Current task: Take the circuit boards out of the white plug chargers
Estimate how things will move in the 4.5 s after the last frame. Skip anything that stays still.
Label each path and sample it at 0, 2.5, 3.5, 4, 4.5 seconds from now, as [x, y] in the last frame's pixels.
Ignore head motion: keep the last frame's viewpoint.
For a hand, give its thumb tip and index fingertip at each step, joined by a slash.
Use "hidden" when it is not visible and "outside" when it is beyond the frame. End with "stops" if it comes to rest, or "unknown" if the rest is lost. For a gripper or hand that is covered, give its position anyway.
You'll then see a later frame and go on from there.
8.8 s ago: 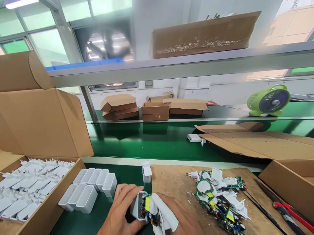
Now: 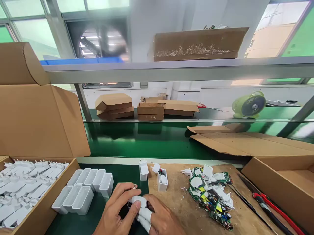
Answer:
white charger casing: [162, 180] hidden [154, 203] [159, 204] [158, 204]
white plug charger: [136, 205] [135, 183] [142, 174] stops
left hand: [134, 200]/[140, 191] [131, 187]/[135, 183] [156, 192]/[154, 195] [164, 194]/[160, 194] [164, 195]/[160, 194]

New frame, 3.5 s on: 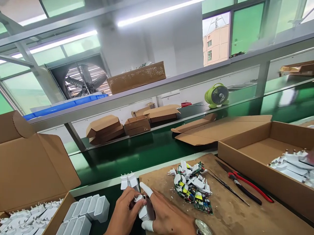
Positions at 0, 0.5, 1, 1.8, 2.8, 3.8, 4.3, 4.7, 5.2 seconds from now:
white charger casing: [142, 208] [147, 208] [146, 208] [117, 187] [123, 184] [121, 186] stops
white charger casing: [102, 209] [102, 209] [102, 209] [102, 209] [102, 209] [123, 217] [125, 219] stops
circuit board with yellow transformer and plug cap: hidden hidden hidden hidden hidden hidden [162, 188] [149, 209] [145, 206]
left hand: [143, 198]/[142, 201] [148, 197]/[147, 198] [149, 198]/[148, 199] [118, 189]/[118, 171] [126, 190]/[128, 170] [121, 221]/[124, 225] [126, 226]/[129, 228] [124, 229]/[127, 221] [132, 234]/[125, 196]
right hand: [148, 229]/[138, 190] [150, 228]/[139, 191] [148, 229]/[140, 195] [145, 204]/[144, 180] [137, 183]/[132, 177] [189, 193]/[178, 187] [154, 174]/[155, 183] [152, 218]/[147, 195] [154, 211]/[143, 201]

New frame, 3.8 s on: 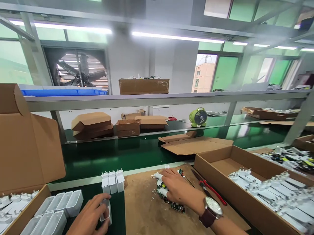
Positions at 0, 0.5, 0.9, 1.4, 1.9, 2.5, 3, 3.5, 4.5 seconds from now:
white charger casing: [105, 211] [107, 212] [105, 211] [109, 209] [110, 207] [111, 206] [112, 206] [111, 205] [115, 208]
circuit board with yellow transformer and plug cap: hidden [149, 185] [133, 204] [129, 201] [119, 204] [119, 204] [120, 203] [120, 204] [120, 209]
left hand: [103, 215]/[106, 219] [110, 219]/[111, 222] [107, 222]/[111, 215] [113, 227]/[111, 191] [108, 219]/[109, 189] [107, 220]/[110, 190] [108, 218]/[110, 190] [108, 219]/[110, 189] [113, 226]/[114, 191]
right hand: [169, 192]/[160, 187] [144, 173]/[142, 182] [135, 213]/[131, 192] [138, 206]/[129, 197] [132, 210]/[122, 193] [134, 210]/[122, 196] [133, 211]/[121, 196] [132, 210]/[122, 196] [117, 228]/[118, 196]

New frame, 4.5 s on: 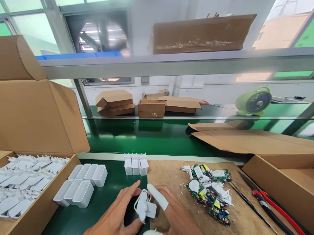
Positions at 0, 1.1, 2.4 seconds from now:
white charger casing: [141, 206] [134, 202] [135, 199]
circuit board with yellow transformer and plug cap: [145, 204] [134, 195] hidden
left hand: [137, 216]/[139, 181] [129, 192]/[137, 182] [118, 183]/[127, 176]
right hand: [143, 227]/[144, 189] [147, 207]/[134, 195] [145, 209]/[132, 202]

